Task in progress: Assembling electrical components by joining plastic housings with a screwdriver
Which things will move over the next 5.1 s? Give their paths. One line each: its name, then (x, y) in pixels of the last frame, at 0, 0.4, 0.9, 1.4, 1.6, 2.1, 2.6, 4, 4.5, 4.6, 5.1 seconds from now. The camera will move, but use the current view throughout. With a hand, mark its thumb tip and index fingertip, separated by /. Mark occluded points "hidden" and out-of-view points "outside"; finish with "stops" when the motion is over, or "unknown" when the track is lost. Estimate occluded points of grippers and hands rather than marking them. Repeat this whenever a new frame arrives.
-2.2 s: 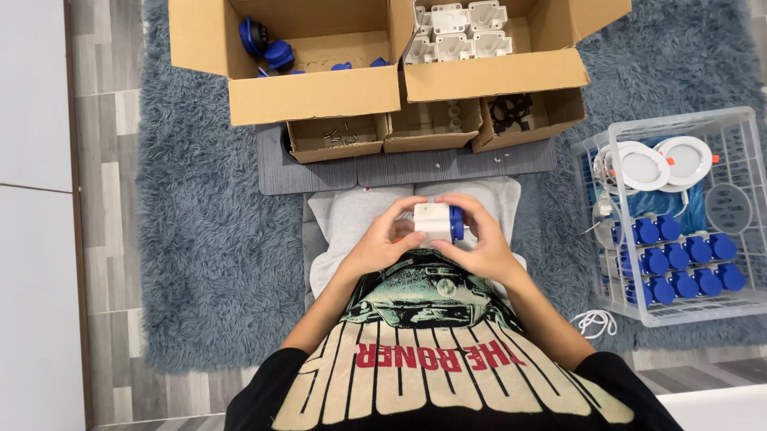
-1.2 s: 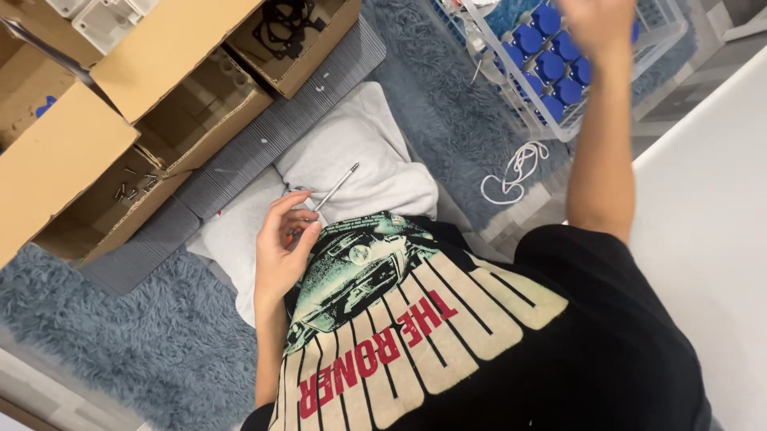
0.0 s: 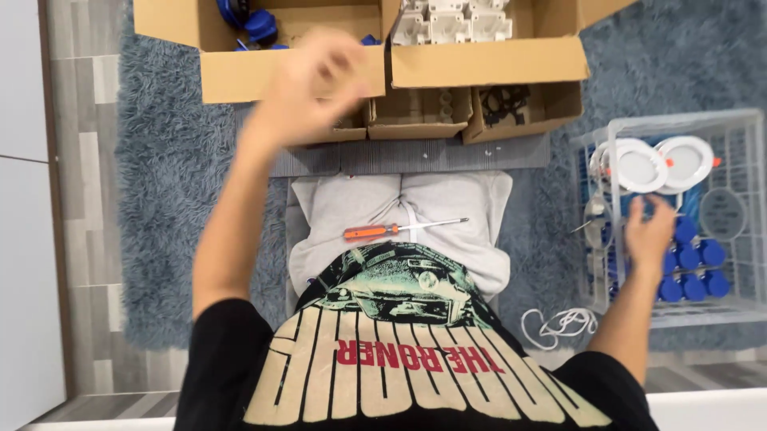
blue socket cover with black core: (232, 10) (232, 10) outside outside (268, 21) (332, 177) (360, 173) (385, 156) (393, 149) stops
black rubber gasket: hidden hidden hidden hidden hidden hidden hidden (505, 97) (465, 157) (420, 170) (401, 194)
left hand: (362, 85)/(361, 58) (320, 30)/outside (283, 19)/(282, 4) outside outside (356, 164)/(379, 142) (390, 198)/(391, 156) (407, 171)/(394, 148) (406, 179)/(390, 149) (403, 186)/(392, 159) (389, 195)/(392, 193)
right hand: (634, 200)/(649, 196) (622, 200)/(623, 201) (625, 195)/(621, 202) (628, 193)/(636, 190) (638, 155)/(642, 145) (502, 96)/(503, 93) (501, 81)/(530, 69) (523, 99)/(506, 88) (478, 155)/(478, 146) (446, 170)/(441, 163) (410, 192)/(403, 182)

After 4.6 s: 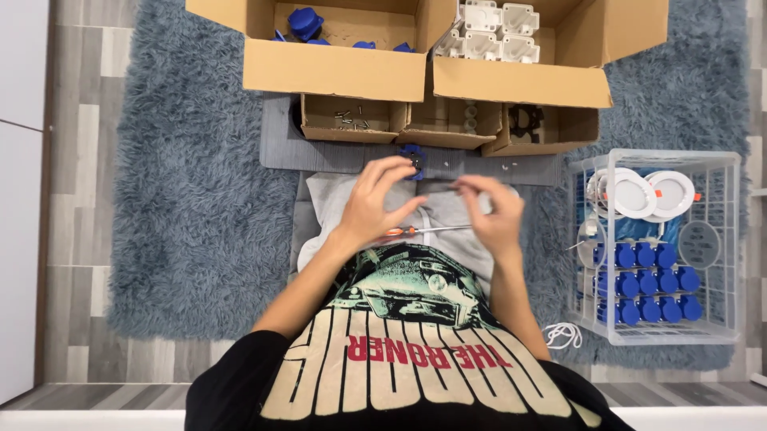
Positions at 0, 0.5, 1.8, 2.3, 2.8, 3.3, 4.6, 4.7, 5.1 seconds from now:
blue socket cover with black core: (412, 162) (412, 162) (412, 162) (417, 166) (416, 164) (416, 164) (418, 168) (418, 172) (424, 181)
black rubber gasket: (439, 186) (422, 207) (419, 183) (417, 164) (416, 163) (416, 163) (418, 168) (418, 172) (423, 184)
left hand: (423, 199)/(416, 172) (411, 206)/(415, 205) (407, 186)/(410, 187) (404, 171)/(407, 172) (407, 171)/(409, 171) (405, 175)/(409, 176) (417, 181)/(403, 178) (417, 185)/(405, 180) (418, 196)/(412, 188)
right hand: (463, 188)/(460, 181) (429, 205)/(425, 196) (430, 186)/(431, 184) (429, 172)/(427, 169) (427, 170)/(426, 169) (428, 173)/(427, 174) (434, 172)/(433, 171) (436, 169)/(436, 163) (436, 174)/(437, 171)

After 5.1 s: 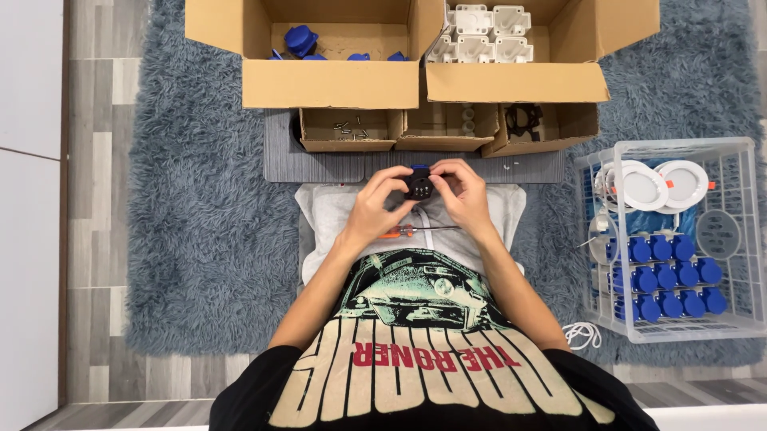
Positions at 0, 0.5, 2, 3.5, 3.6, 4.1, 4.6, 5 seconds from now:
blue socket cover with black core: (418, 184) (423, 191) (400, 206) (369, 188) (368, 189) (398, 215) (407, 214) (405, 212)
black rubber gasket: (418, 187) (422, 195) (400, 207) (367, 187) (369, 189) hidden hidden hidden
white plastic housing: (511, 20) (511, 20) (508, 26) (443, 180) (431, 189) (415, 209) stops
left hand: (414, 199)/(407, 192) (417, 203)/(416, 190) (385, 211)/(392, 180) (369, 203)/(357, 158) (376, 207)/(356, 160) (413, 234)/(397, 201) (414, 234)/(408, 204) (418, 230)/(408, 201)
right hand: (431, 176)/(432, 173) (435, 181)/(436, 180) (504, 33)/(511, 26) (446, 200)/(456, 178) (433, 210)/(441, 187) (411, 226)/(416, 194) stops

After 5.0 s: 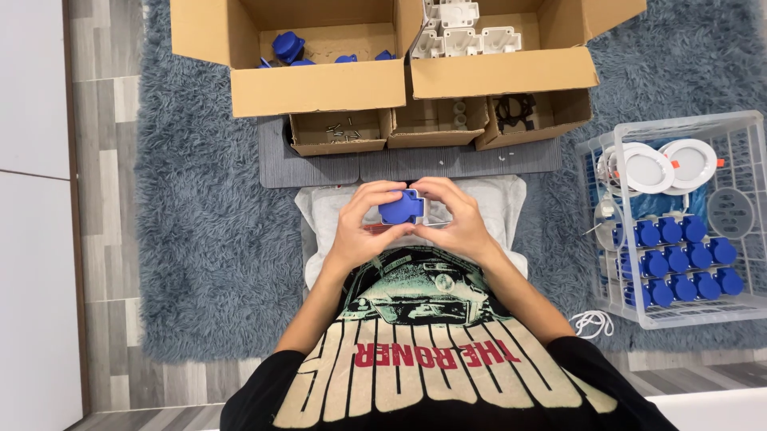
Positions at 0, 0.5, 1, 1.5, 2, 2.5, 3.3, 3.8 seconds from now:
blue socket cover with black core: (400, 208) (386, 223) (363, 208) (357, 213) (368, 214) (371, 213) (362, 214) (362, 212)
white plastic housing: (410, 206) (396, 210) (381, 197) (381, 204) (390, 205) (391, 204) (385, 206) (385, 203)
left hand: (414, 226)/(402, 197) (400, 220)/(399, 184) (370, 196)/(373, 180) (358, 202)/(372, 180) (378, 206)/(382, 180) (382, 205)/(386, 182) (361, 198)/(379, 187) (357, 193)/(375, 184)
right hand: (407, 224)/(413, 188) (399, 229)/(400, 203) (465, 155)/(461, 134) (514, 121)/(504, 123) (505, 121)/(513, 124) (506, 120)/(509, 106) (467, 136)/(463, 126) (421, 129)/(442, 131)

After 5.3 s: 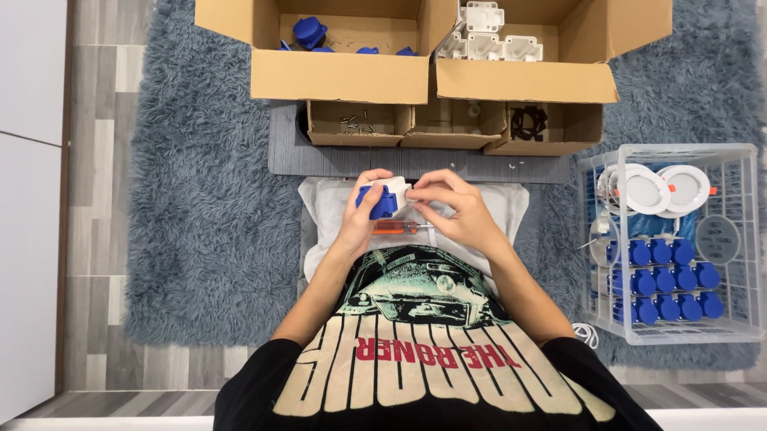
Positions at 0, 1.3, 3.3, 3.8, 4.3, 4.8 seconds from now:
blue socket cover with black core: (376, 201) (416, 222) (419, 172) (417, 170) (415, 162) (421, 163)
white plastic housing: (394, 192) (416, 201) (407, 177) (407, 174) (407, 170) (418, 170)
left hand: (376, 182)/(388, 176) (439, 223)/(421, 191) (430, 188)/(419, 154) (429, 186)/(418, 151) (428, 182)/(409, 145) (422, 180)/(418, 152)
right hand: (415, 205)/(409, 197) (433, 190)/(424, 200) (628, 208)/(625, 183) (653, 247)/(662, 229) (657, 332)/(702, 330) (430, 237)/(425, 227)

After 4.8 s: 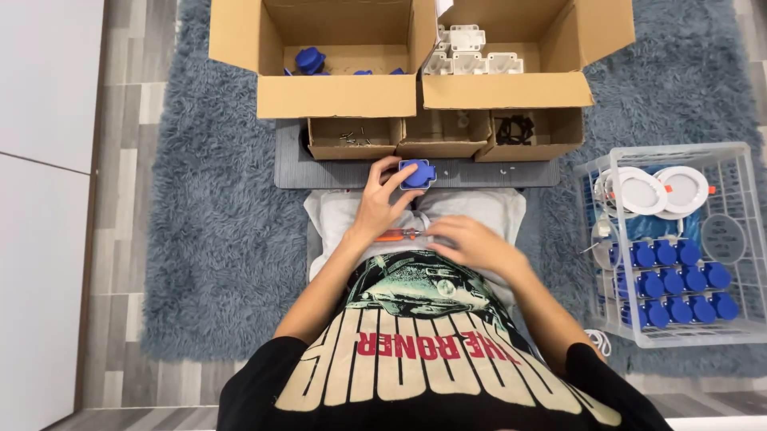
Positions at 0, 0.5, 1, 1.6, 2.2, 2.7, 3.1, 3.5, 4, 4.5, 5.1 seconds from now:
orange-handled screwdriver: (417, 233) (415, 234) (460, 257) (501, 169) (410, 127) (430, 125) (461, 113) (473, 114) (477, 127) (484, 133) (490, 135)
small metal screw: hidden hidden hidden hidden hidden hidden (362, 137) (363, 139) (372, 148) (379, 154) (396, 181)
left hand: (420, 191)/(415, 165) (424, 194)/(416, 163) (434, 187)/(419, 163) (432, 201)/(417, 174) (424, 190)/(410, 174) (383, 155)/(372, 134) (370, 143)/(367, 125) (368, 145)/(361, 135) (371, 157)/(369, 151) (378, 163)/(376, 153) (410, 193)/(403, 165)
right hand: (431, 246)/(426, 236) (405, 245)/(404, 231) (454, 265)/(449, 253) (521, 175)/(582, 166) (417, 133)/(435, 107) (438, 130)/(462, 101) (489, 107)/(529, 77) (502, 108)/(542, 78) (505, 125)/(551, 92) (511, 136)/(559, 104) (511, 125)/(569, 73)

